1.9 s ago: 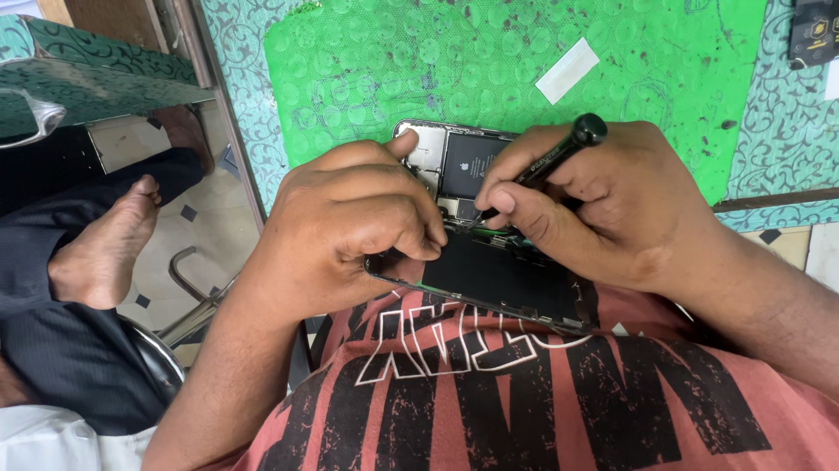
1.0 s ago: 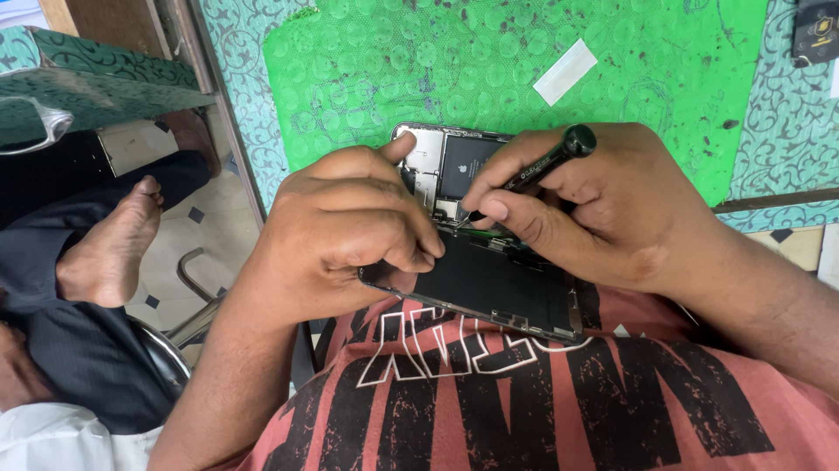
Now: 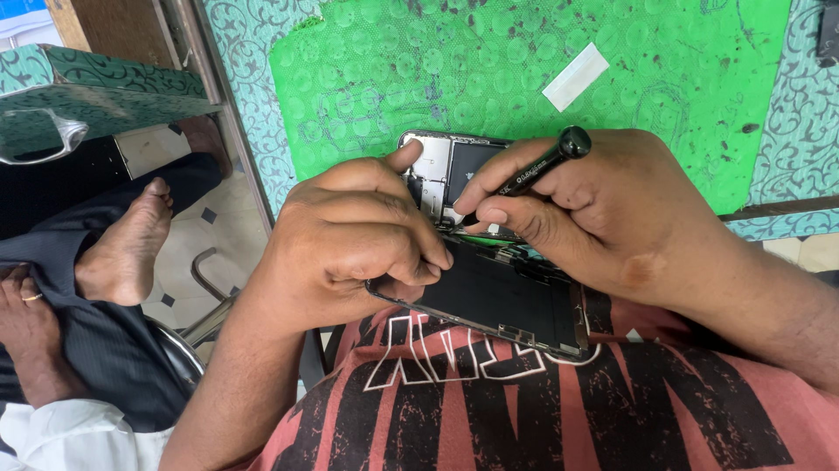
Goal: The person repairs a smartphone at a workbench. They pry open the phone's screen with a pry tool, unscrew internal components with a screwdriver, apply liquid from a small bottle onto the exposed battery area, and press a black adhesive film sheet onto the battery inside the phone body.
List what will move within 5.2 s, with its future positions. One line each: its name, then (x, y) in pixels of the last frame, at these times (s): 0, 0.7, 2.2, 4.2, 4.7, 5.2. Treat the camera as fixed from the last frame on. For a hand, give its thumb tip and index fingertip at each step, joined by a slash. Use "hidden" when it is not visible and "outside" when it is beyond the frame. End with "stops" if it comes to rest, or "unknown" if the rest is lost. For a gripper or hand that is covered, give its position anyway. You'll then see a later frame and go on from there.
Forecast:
opened smartphone with black screen: (472, 239) (477, 204) (444, 250) (427, 267) (433, 255) hidden
black screwdriver: (522, 178) (525, 140) (478, 212) (502, 286) (451, 313) (448, 313)
left hand: (435, 288)/(406, 279) (421, 261)/(429, 233) (411, 281)/(402, 267) (392, 259)/(389, 234) (397, 246)/(395, 221) unknown
right hand: (486, 210)/(487, 215) (499, 171)/(496, 178) (462, 235)/(465, 232) (477, 282)/(481, 258) (433, 300)/(433, 297) (424, 299)/(432, 302)

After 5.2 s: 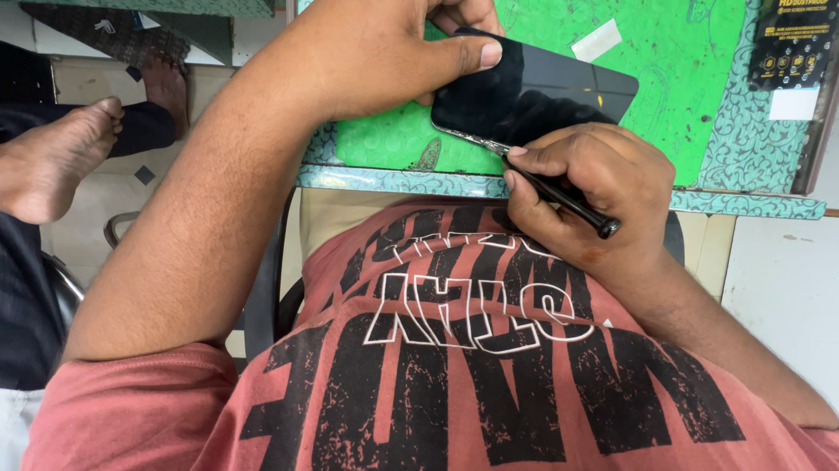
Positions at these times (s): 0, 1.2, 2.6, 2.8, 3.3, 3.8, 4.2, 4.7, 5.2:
opened smartphone with black screen: hidden (535, 95) (532, 90) (534, 89) (534, 86) (537, 90) (568, 79) (655, 12) (645, 37)
black screwdriver: (557, 194) (522, 193) (559, 206) (557, 202) (556, 195) (759, 111) (756, 84) outside (789, 158)
right hand: (506, 172)/(534, 167) (474, 173)/(490, 163) (505, 169)/(522, 171) (507, 166)/(525, 166) (504, 164)/(527, 164) (685, 91)/(737, 57) (668, 100)/(742, 75) (744, 128)/(813, 91) (708, 167)/(744, 159)

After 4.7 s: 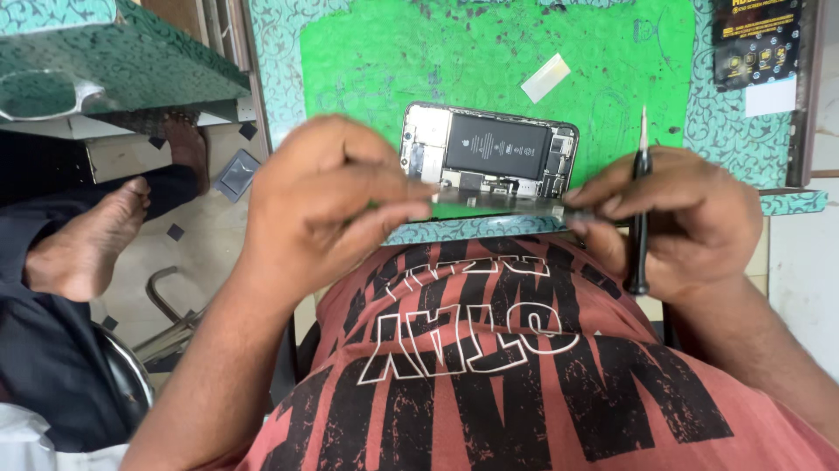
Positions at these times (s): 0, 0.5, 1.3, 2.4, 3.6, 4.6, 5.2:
opened smartphone with black screen: (490, 164) (496, 170) (495, 161) (474, 155) (487, 178) (477, 193) (505, 139)
black screwdriver: (640, 207) (620, 241) (640, 211) (595, 107) (607, 237) (611, 165) (638, 92)
left hand: (427, 211)/(422, 191) (428, 236)/(427, 200) (405, 188)/(398, 169) (402, 128)/(392, 99) (391, 207)/(390, 194) (383, 224)/(382, 187) (395, 180)/(400, 166)
right hand: (583, 222)/(617, 200) (569, 247)/(590, 243) (586, 217)/(612, 199) (549, 120)/(577, 91) (560, 266)/(581, 231) (559, 222)/(588, 166) (585, 175)/(624, 90)

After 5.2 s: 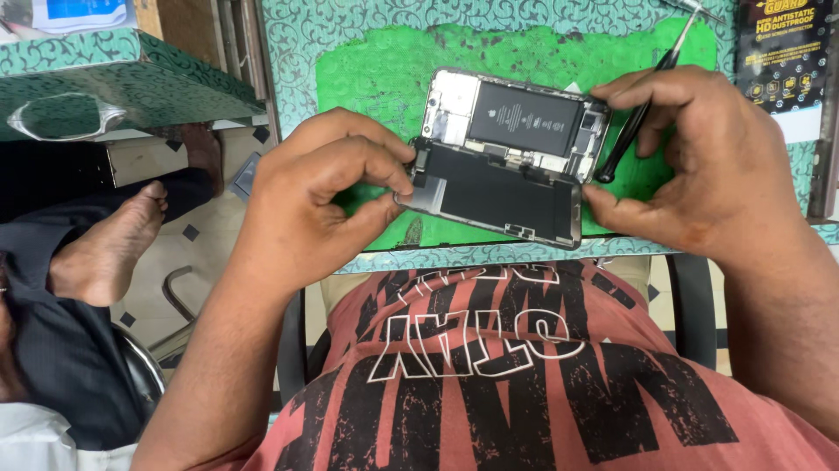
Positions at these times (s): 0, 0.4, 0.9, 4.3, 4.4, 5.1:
opened smartphone with black screen: (505, 154) (513, 146) (507, 156) (482, 164) stops
black screwdriver: (645, 102) (646, 90) (640, 96) hidden hidden (632, 150)
left hand: (391, 200)/(396, 187) (401, 197)/(402, 184) (395, 206)/(397, 192) (404, 261)/(372, 167) (407, 260)/(374, 169) (386, 288)/(351, 159)
right hand: (591, 187)/(630, 101) (601, 180)/(631, 87) (595, 180)/(622, 90) (546, 176)/(583, 72) (558, 183)/(597, 79) (597, 200)/(623, 87)

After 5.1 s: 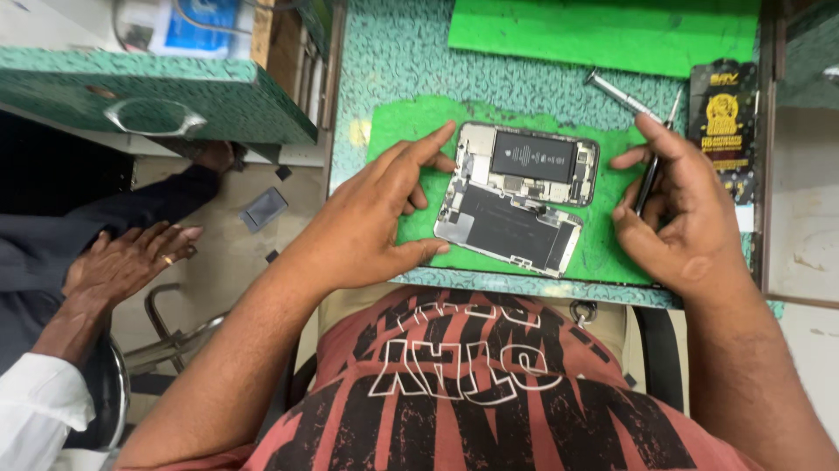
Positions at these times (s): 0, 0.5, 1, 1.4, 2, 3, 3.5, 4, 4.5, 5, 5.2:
opened smartphone with black screen: (518, 195) (518, 195) (518, 195) (518, 195) (518, 195) (510, 184) (504, 184) (499, 185) (498, 191) (492, 204) (501, 183)
black screwdriver: (654, 162) (650, 177) (663, 199) (634, 199) stops
silver screwdriver: (627, 99) (627, 99) (627, 99) (616, 85) (646, 80) (534, 141) (516, 147) (503, 150) (462, 149) (457, 151) (456, 154)
left hand: (440, 255)/(448, 125) (438, 236)/(445, 106) (430, 228)/(431, 92) (425, 235)/(422, 91) (424, 227)/(423, 96) (427, 221)/(420, 85) (426, 222)/(423, 86) (425, 227)/(420, 95) (425, 232)/(407, 96) (424, 239)/(393, 97) (423, 240)/(387, 97)
right hand: (621, 213)/(646, 120) (627, 176)/(644, 183) (661, 225)/(674, 187) (637, 96)/(643, 81) (639, 72)/(642, 59) (503, 146)/(551, 64) (489, 151)/(533, 73) (475, 152)/(506, 84) (449, 161)/(432, 118) (429, 162)/(415, 119) (421, 166)/(408, 126)

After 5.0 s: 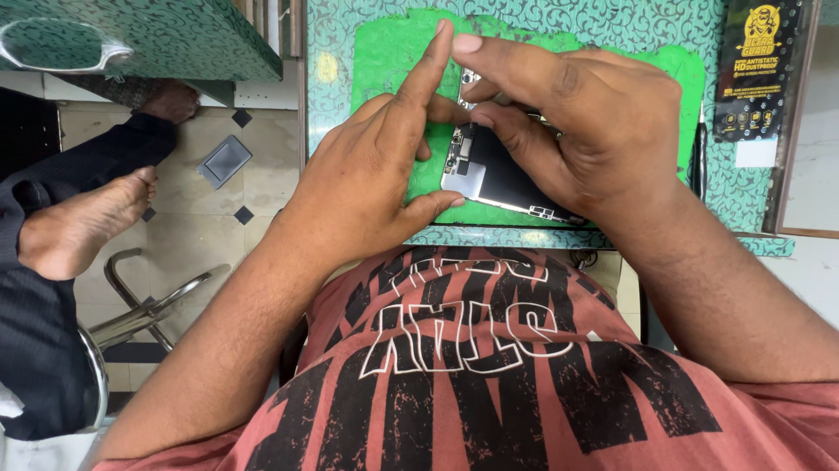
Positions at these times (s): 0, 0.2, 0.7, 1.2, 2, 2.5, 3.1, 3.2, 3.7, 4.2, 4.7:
opened smartphone with black screen: (516, 157) (527, 132) (516, 155) (520, 135) (511, 158) (508, 157) (509, 155) (509, 152) (509, 153) (513, 149) (510, 143)
silver screwdriver: (493, 97) (488, 102) (485, 96) (468, 103) (468, 85) (467, 87) (468, 79) (465, 78) (467, 78) (475, 75) (485, 70)
left hand: (459, 210)/(440, 23) (458, 212)/(431, 23) (460, 211)/(417, 18) (459, 210)/(414, 22) (452, 205)/(412, 20) (450, 205)/(409, 22) (450, 206)/(410, 18) (451, 207)/(409, 20) (449, 205)/(411, 15) (449, 210)/(408, 17) (447, 209)/(404, 10)
right hand: (476, 116)/(477, 58) (464, 121)/(464, 67) (471, 110)/(470, 58) (457, 138)/(456, 69) (466, 101)/(471, 48) (462, 112)/(469, 58) (460, 115)/(462, 43) (456, 120)/(462, 41) (473, 105)/(469, 48) (465, 99)/(461, 20) (472, 109)/(480, 11)

